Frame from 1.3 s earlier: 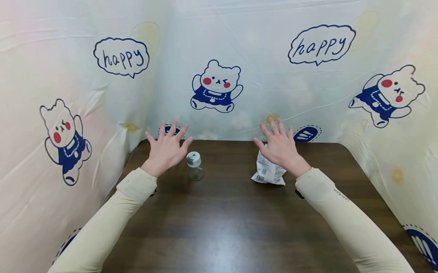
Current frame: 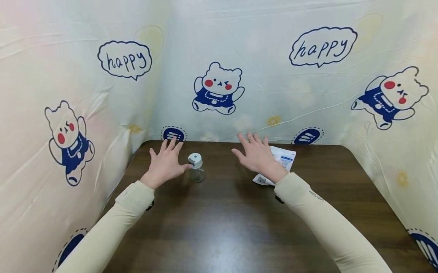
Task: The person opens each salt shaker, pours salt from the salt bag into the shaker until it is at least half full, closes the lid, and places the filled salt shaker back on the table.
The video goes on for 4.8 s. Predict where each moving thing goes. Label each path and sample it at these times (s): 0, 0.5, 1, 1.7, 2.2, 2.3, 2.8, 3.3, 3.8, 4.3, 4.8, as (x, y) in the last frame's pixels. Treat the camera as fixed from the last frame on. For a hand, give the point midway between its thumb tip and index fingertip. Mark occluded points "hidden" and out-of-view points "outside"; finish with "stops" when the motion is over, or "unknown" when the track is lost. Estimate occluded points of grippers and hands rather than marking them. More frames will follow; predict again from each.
left hand: (180, 153) (182, 165) (191, 171) (192, 170) (193, 170) (193, 171) (194, 171) stops
right hand: (229, 142) (223, 147) (211, 153) (199, 157) (192, 159) (192, 160) (190, 161) stops

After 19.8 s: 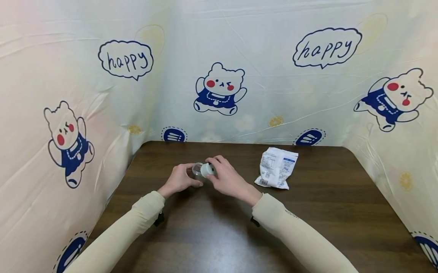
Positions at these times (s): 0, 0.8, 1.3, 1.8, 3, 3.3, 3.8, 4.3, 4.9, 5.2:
pale green salt shaker lid: (207, 170) (229, 185) (238, 190) (246, 193) (256, 202) (259, 203) (260, 203) (259, 205) (258, 210) (258, 210)
left hand: (195, 176) (194, 177) (193, 176) (193, 177) (193, 177) (193, 177) (183, 177) (177, 188) (182, 192) (185, 194)
right hand: (199, 169) (221, 183) (230, 189) (239, 193) (249, 201) (251, 201) (253, 202) (252, 203) (250, 208) (250, 209)

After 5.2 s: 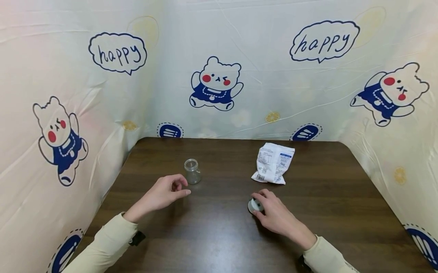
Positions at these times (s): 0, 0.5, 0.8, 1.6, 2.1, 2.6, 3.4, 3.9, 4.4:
left hand: (182, 190) (184, 192) (188, 193) (200, 188) (215, 178) (226, 172) (235, 159) (246, 152) (254, 144)
right hand: (246, 205) (246, 207) (246, 207) (254, 195) (264, 193) (274, 190) (281, 189) (281, 186) (280, 184)

